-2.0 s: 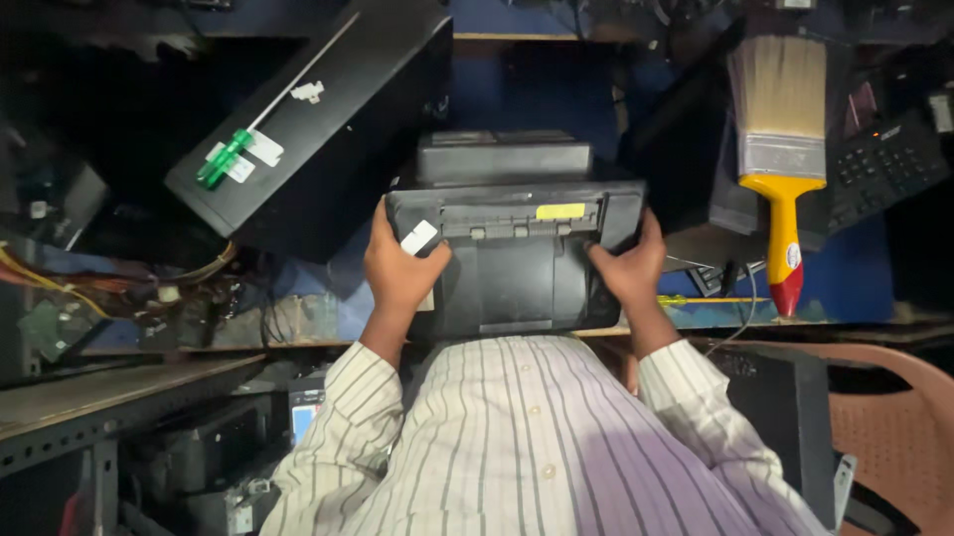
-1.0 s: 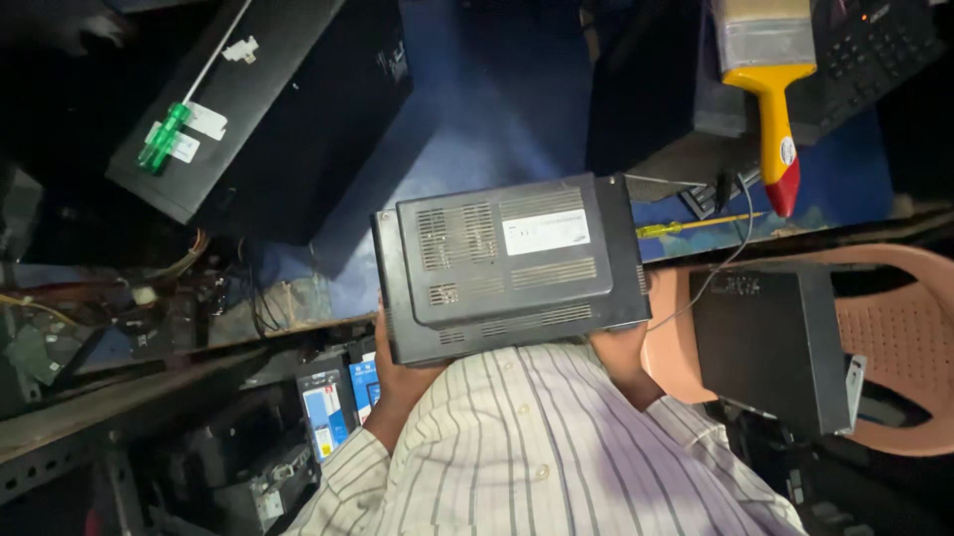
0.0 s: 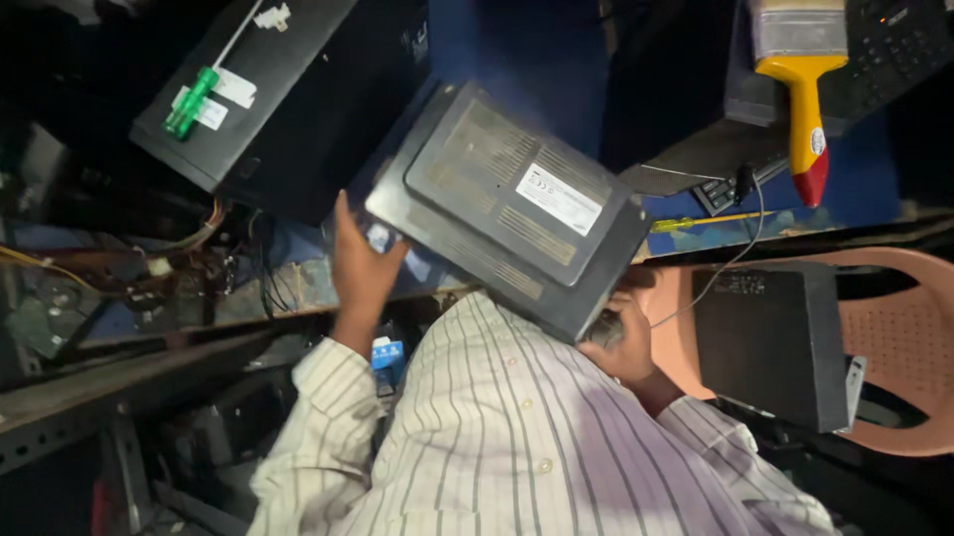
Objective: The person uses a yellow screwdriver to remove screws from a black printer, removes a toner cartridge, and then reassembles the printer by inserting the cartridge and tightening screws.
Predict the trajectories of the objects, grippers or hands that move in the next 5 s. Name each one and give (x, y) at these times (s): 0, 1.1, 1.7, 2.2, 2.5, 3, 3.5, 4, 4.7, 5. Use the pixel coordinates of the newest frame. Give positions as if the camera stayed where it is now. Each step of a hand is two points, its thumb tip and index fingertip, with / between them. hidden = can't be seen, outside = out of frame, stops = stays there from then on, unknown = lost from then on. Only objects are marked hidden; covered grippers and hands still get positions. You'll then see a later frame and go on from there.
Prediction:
black printer: (507, 211) (484, 214) (484, 194) (458, 197) (469, 191) stops
yellow screwdriver: (704, 222) (704, 222) (704, 222) (704, 222) (704, 222) (738, 226) (757, 282) (945, 356) (843, 221) (764, 185)
left hand: (413, 235)/(335, 181) (370, 274)/(332, 245) (403, 270)/(333, 205) (412, 242)/(370, 171) (485, 215)/(473, 187) (715, 142)/(685, 86) (696, 149)/(668, 116) (617, 141)/(610, 121) (670, 205)/(679, 192) (680, 203)/(684, 195)
right hand: (568, 330)/(600, 287) (569, 297)/(577, 275) (611, 193)/(608, 178) (631, 233)/(627, 217) (728, 203)/(717, 212) (787, 194)/(771, 207) (831, 293)/(815, 287) outside outside (944, 89)/outside

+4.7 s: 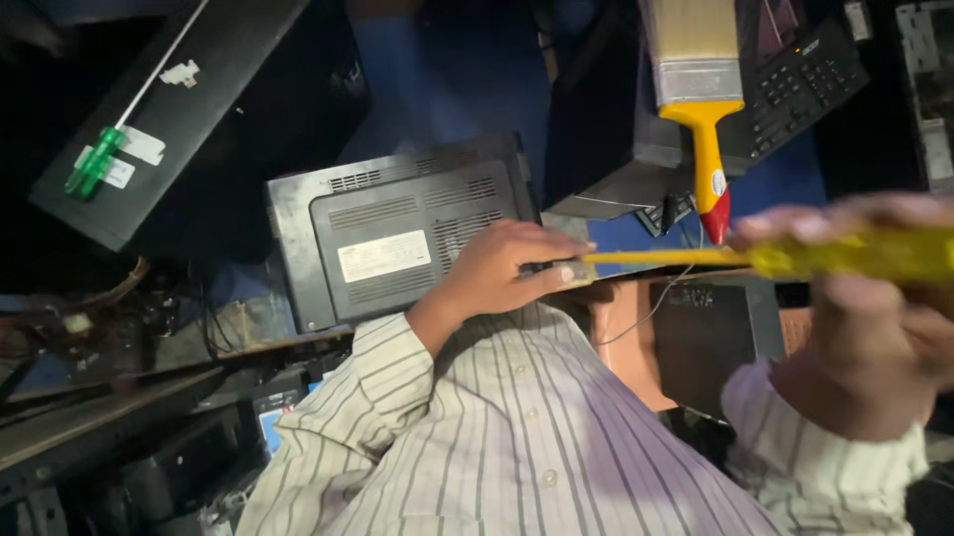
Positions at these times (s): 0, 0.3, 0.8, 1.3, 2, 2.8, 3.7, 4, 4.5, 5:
yellow screwdriver: (760, 258) (686, 222) (652, 219) (652, 223) (649, 239) (647, 225) (661, 297) (661, 272) (624, 342) (660, 302)
left hand: (568, 267)/(578, 251) (584, 260)/(589, 250) (586, 261)/(590, 252) (587, 260)/(594, 252) (593, 259)/(601, 251) (593, 261)/(602, 251) (588, 272)/(599, 256) (588, 272)/(595, 260) (577, 277)/(587, 259) (581, 273)/(589, 253)
right hand: (846, 264)/(862, 217) (769, 191)/(798, 132) (745, 191)/(759, 135) (747, 208)/(763, 151) (749, 251)/(716, 216) (802, 220)/(731, 188) (780, 322)/(702, 293) (817, 293)/(741, 271) (728, 386)/(683, 317) (668, 291)/(661, 257)

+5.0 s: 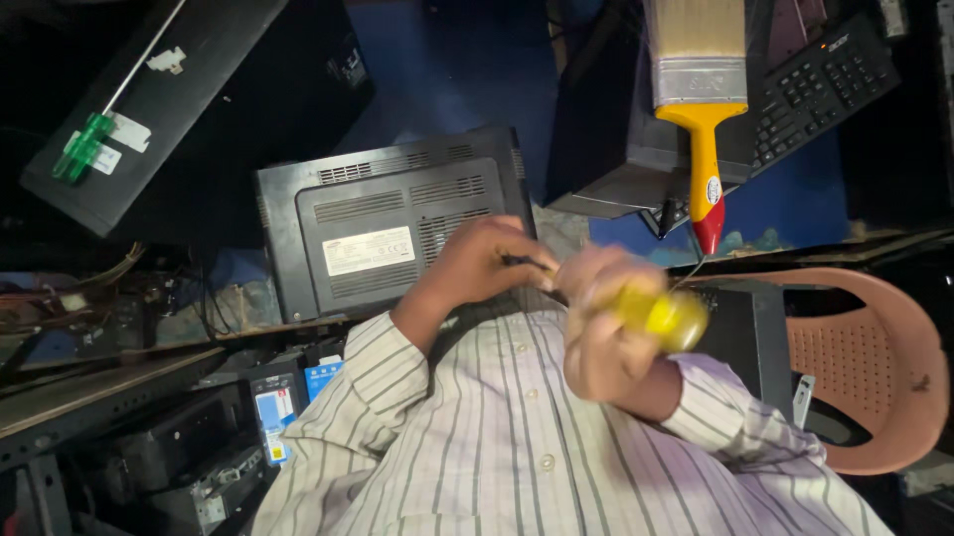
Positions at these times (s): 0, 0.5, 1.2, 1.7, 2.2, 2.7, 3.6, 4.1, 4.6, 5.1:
yellow screwdriver: (641, 310) (592, 257) (613, 251) (614, 256) (608, 264) (602, 269) (602, 248) (606, 247) (594, 269) (567, 266)
right hand: (589, 319)/(593, 279) (587, 310)/(564, 270) (628, 261)/(614, 225) (647, 261)/(589, 252) (643, 263)/(579, 249) (635, 279)/(583, 246) (611, 264)/(585, 243) (604, 279)/(587, 245) (574, 248)/(573, 222) (547, 285)/(543, 265)

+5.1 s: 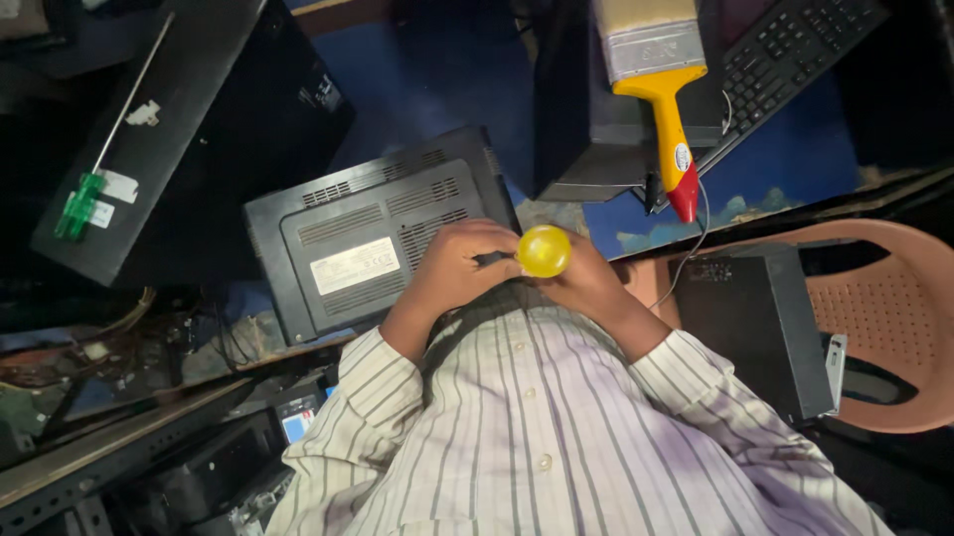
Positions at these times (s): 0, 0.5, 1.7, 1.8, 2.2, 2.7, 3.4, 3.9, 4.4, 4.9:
black printer: (382, 235) (382, 235) (382, 235) (382, 235) (382, 235) (382, 235) (401, 223) (386, 223) stops
yellow screwdriver: (541, 252) (440, 226) (339, 233) (338, 232) (327, 240) (376, 336) (418, 362) (275, 390) (129, 309) (99, 325)
left hand: (523, 269)/(524, 250) (517, 251)/(512, 240) (477, 191)/(472, 187) (476, 189)/(471, 185) (464, 186)/(458, 181) (438, 217)/(430, 207) (434, 226)/(430, 220) (334, 280)/(334, 274) (228, 343)/(213, 328) (203, 365)/(191, 343)
right hand: (528, 274)/(520, 254) (522, 268)/(524, 252) (612, 198)/(611, 193) (612, 198)/(613, 190) (595, 222)/(595, 213) (574, 242)/(569, 220) (529, 213)/(534, 159) (455, 247)/(442, 203) (94, 396)/(42, 357) (56, 402)/(17, 383)

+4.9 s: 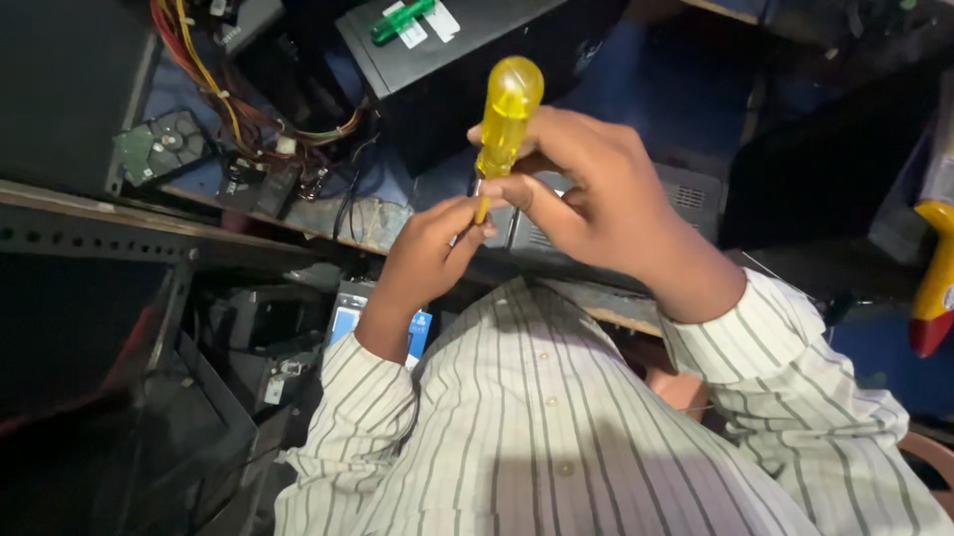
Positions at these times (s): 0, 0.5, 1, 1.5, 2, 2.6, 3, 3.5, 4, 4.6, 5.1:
yellow screwdriver: (502, 137) (501, 172) (518, 163) (501, 185) (497, 154) (521, 147) (493, 145) (476, 170) (474, 166) (504, 165) (519, 176)
left hand: (485, 228)/(493, 201) (491, 236)/(497, 221) (499, 233)/(498, 217) (483, 232)/(486, 234) (505, 217)/(494, 212) (504, 215)/(499, 203) (511, 214)/(501, 198) (504, 216)/(493, 205) (497, 222)/(497, 199) (512, 216)/(505, 194) (511, 213)/(507, 200)
right hand: (495, 182)/(488, 143) (520, 208)/(488, 174) (490, 191)/(498, 192) (477, 234)/(521, 220) (528, 182)/(491, 164) (532, 189)/(550, 141) (536, 180)/(496, 151) (527, 186)/(500, 160) (525, 190)/(498, 156) (554, 193)/(506, 156) (504, 210)/(517, 166)

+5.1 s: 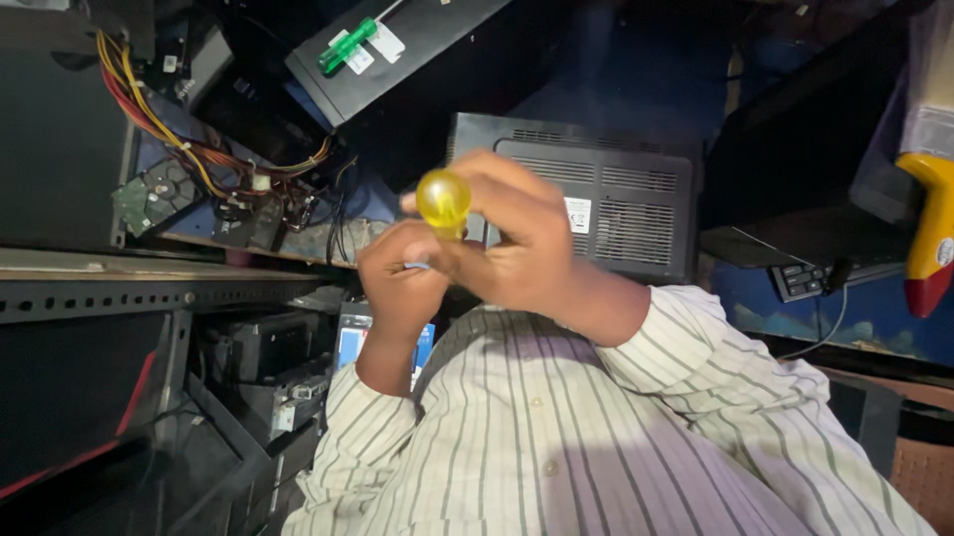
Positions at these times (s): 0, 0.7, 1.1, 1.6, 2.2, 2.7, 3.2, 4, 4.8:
yellow screwdriver: (444, 205) (435, 221) (422, 184) (449, 188) (454, 187) (435, 215) (446, 210) (453, 178) (630, 98)
left hand: (455, 242)/(447, 228) (456, 241)/(440, 230) (445, 250)/(439, 230) (463, 250)/(440, 221) (455, 260)/(446, 250) (454, 259)/(443, 250) (457, 257)/(441, 247) (454, 261)/(447, 250) (413, 228)/(407, 223)
right hand: (413, 256)/(420, 202) (413, 273)/(423, 221) (425, 238)/(432, 167) (431, 238)/(434, 188) (474, 220)/(430, 190) (470, 233)/(422, 224) (468, 230)/(419, 215) (461, 207)/(436, 187) (654, 117)/(592, 106)

